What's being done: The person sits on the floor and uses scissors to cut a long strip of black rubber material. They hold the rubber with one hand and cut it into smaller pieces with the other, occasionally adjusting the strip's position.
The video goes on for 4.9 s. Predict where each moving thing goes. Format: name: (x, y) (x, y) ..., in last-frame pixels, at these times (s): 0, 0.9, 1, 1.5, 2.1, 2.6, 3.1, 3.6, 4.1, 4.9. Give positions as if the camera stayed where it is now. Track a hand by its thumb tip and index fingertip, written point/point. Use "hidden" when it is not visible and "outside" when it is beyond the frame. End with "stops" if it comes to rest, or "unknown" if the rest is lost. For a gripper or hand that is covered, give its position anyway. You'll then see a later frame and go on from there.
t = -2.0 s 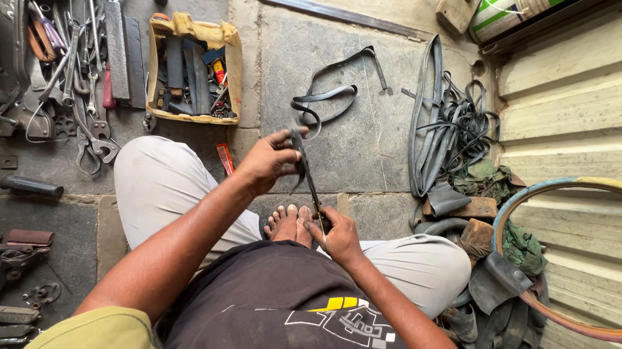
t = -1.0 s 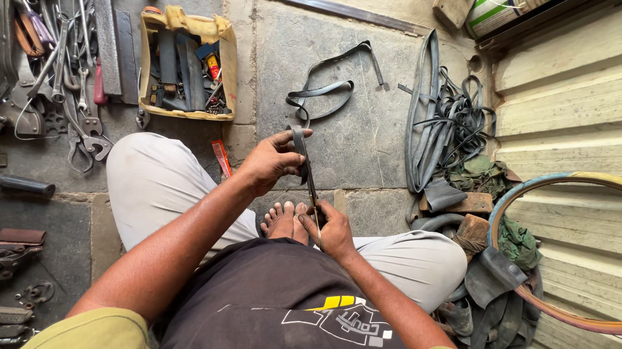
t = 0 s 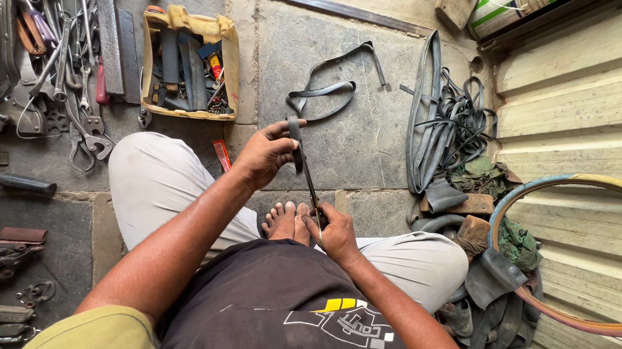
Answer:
long black rubber strip: (294, 112) (287, 121) (288, 125) (288, 122) (286, 129) (284, 134) (289, 137) (286, 134) (285, 133) (290, 135)
left hand: (297, 145)/(303, 123) (298, 161)/(305, 129) (297, 162)/(304, 128) (297, 160)/(305, 132) (293, 158)/(300, 131) (289, 152)/(296, 133) (294, 166)/(301, 134) (291, 154)/(297, 133) (290, 154)/(298, 133) (294, 160)/(301, 133)

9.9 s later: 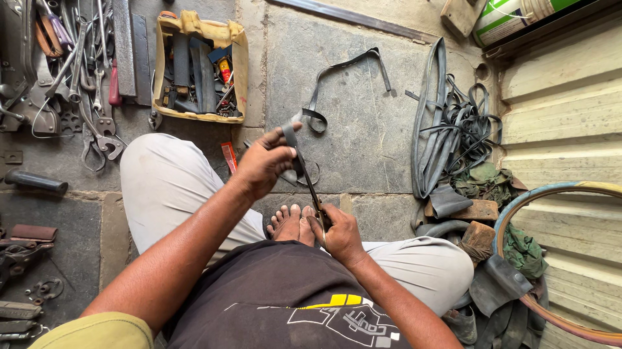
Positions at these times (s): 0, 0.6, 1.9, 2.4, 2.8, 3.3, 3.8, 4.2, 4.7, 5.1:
left hand: (293, 154)/(299, 126) (296, 159)/(300, 129) (299, 166)/(302, 133) (294, 162)/(301, 133) (298, 166)/(302, 133) (299, 172)/(304, 138) (295, 166)/(301, 138) (290, 159)/(296, 135) (295, 168)/(300, 138) (297, 167)/(304, 141)

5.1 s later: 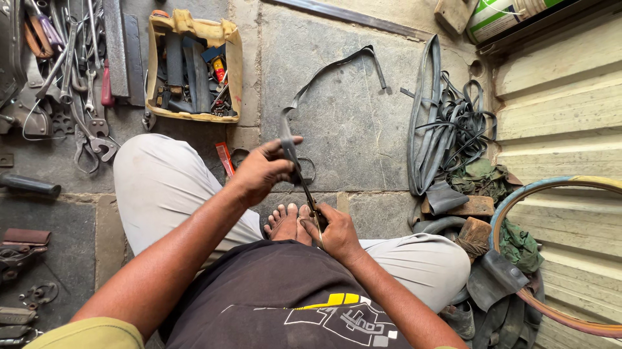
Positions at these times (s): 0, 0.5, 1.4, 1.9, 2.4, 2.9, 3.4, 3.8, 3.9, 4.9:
long black rubber strip: (288, 143) (281, 137) (273, 124) (282, 135) (278, 137) (277, 137) (286, 143) stops
left hand: (292, 165)/(299, 140) (285, 152)/(291, 129) (288, 160)/(290, 115) (291, 162)/(296, 125) (284, 155)/(290, 130) (283, 155)/(288, 130) (293, 169)/(297, 136) stops

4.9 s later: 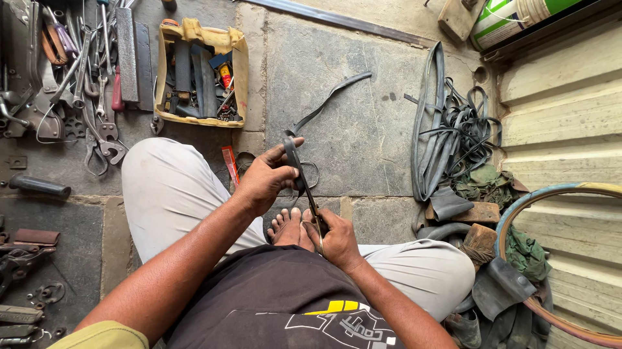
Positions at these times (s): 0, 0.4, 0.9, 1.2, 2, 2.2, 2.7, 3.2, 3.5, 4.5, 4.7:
long black rubber strip: (291, 149) (288, 149) (285, 143) (292, 146) (290, 144) (280, 139) (290, 145) stops
left hand: (296, 173)/(301, 143) (294, 172)/(300, 141) (289, 159)/(294, 134) (298, 172)/(303, 135) (297, 169)/(300, 134) (288, 159)/(290, 126) (297, 172)/(298, 133) (294, 170)/(297, 134) (293, 169)/(295, 134) (295, 168)/(297, 134) (299, 173)/(301, 136)

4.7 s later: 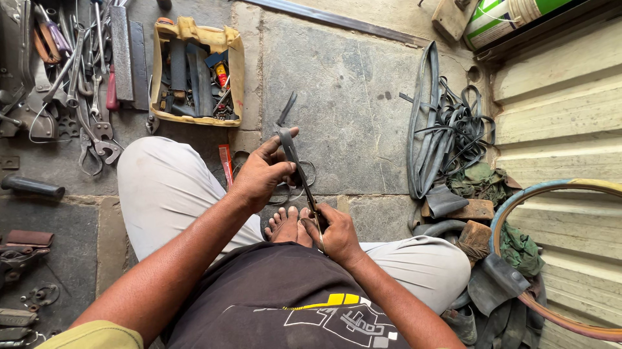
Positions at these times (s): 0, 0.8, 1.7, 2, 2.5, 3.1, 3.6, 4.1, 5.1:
left hand: (296, 171)/(298, 134) (290, 166)/(293, 133) (285, 157)/(289, 131) (294, 170)/(298, 134) (289, 164)/(295, 134) (286, 161)/(292, 137) (286, 165)/(292, 139) (292, 173)/(300, 144) (290, 170)/(299, 146)

